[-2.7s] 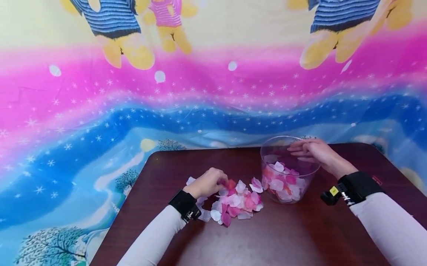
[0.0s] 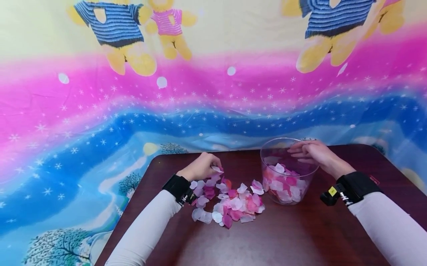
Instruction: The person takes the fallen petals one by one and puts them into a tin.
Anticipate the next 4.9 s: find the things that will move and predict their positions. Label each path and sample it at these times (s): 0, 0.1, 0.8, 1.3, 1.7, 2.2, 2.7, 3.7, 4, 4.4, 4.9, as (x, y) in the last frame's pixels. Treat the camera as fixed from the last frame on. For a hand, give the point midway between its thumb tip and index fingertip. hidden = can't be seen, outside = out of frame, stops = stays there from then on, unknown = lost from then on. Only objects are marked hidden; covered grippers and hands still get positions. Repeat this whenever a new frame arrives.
pale pink petal: (218, 169) (218, 166) (276, 153) hidden hidden hidden hidden hidden hidden hidden hidden
bunch of pink petals: (252, 202) (252, 202) (252, 202) (252, 202) (252, 202) (252, 202) (244, 191) (273, 132) (280, 137) hidden hidden
left hand: (222, 171) (223, 169) (278, 151) (262, 147) (241, 166) (253, 210) (244, 190) (273, 134) (281, 138) (276, 143) (247, 174)

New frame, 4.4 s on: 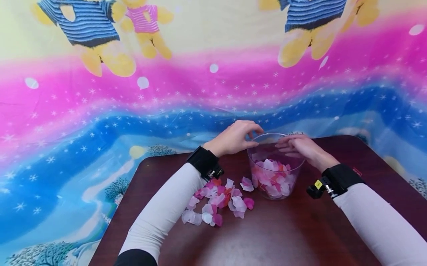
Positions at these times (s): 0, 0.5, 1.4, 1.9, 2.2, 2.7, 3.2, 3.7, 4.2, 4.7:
bunch of red and pink petals: hidden hidden (218, 182) (237, 151) (260, 149) (273, 178) stops
white petal: hidden hidden hidden (227, 187) (227, 187) (227, 187) (227, 187) (227, 187) (226, 188) (221, 176)
left hand: (261, 140) (234, 172) (221, 179) (243, 146) (265, 144) (268, 142) (229, 165) (228, 191) (229, 189) (222, 174)

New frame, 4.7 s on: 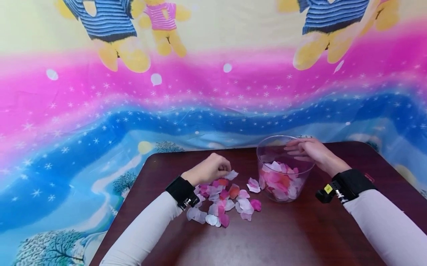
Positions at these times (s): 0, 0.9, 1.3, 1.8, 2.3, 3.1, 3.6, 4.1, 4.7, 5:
white petal: (231, 175) (269, 155) hidden hidden hidden hidden hidden hidden hidden hidden
bunch of magenta and red petals: hidden hidden (221, 183) (221, 183) (220, 183) (227, 158) (276, 152) hidden hidden hidden
left hand: (231, 173) (277, 146) (252, 148) (218, 167) (221, 188) (227, 158) (274, 148) (259, 144) (235, 176) (223, 201)

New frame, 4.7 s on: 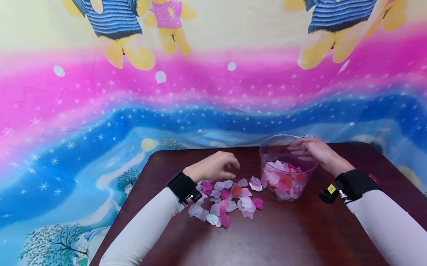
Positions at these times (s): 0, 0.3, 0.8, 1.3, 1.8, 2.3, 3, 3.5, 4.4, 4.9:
bunch of magenta and white petals: (219, 219) (219, 219) (221, 207) (223, 188) (253, 151) (282, 147) hidden hidden hidden hidden
bunch of white and pink petals: hidden hidden hidden hidden hidden hidden (200, 196) (200, 196) (204, 190) (210, 176)
left hand: (238, 175) (226, 199) (227, 205) (226, 184) (256, 148) (291, 143) (244, 159) (213, 192) (208, 193) (217, 173)

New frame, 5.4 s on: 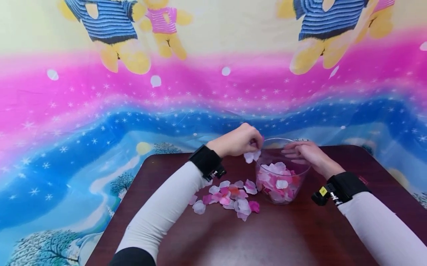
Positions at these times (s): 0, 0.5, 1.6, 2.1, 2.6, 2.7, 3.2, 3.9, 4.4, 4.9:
bunch of pale lilac petals: (199, 207) (199, 207) (198, 206) (206, 194) (207, 185) (206, 179) (252, 152) hidden hidden hidden
left hand: (259, 151) (269, 153) (203, 196) (208, 196) (208, 187) (209, 181) (250, 155) (274, 159) (245, 175) (248, 210)

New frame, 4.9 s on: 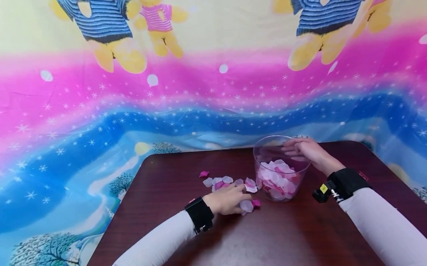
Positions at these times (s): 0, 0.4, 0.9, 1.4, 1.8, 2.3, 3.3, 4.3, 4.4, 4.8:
bunch of pink and lilac petals: (245, 205) (233, 197) (236, 160) (268, 151) hidden hidden hidden hidden hidden hidden
small bunch of pink and white petals: hidden (225, 209) (225, 209) (225, 209) (225, 209) (225, 209) (224, 214) (255, 165) (269, 159) hidden
translucent white petal: hidden (225, 251) (225, 251) (225, 251) (225, 251) (225, 251) (226, 221) stops
left hand: (248, 208) (236, 202) (242, 166) (273, 155) (268, 153) (239, 205) (232, 219) (255, 171) (268, 164) (277, 155)

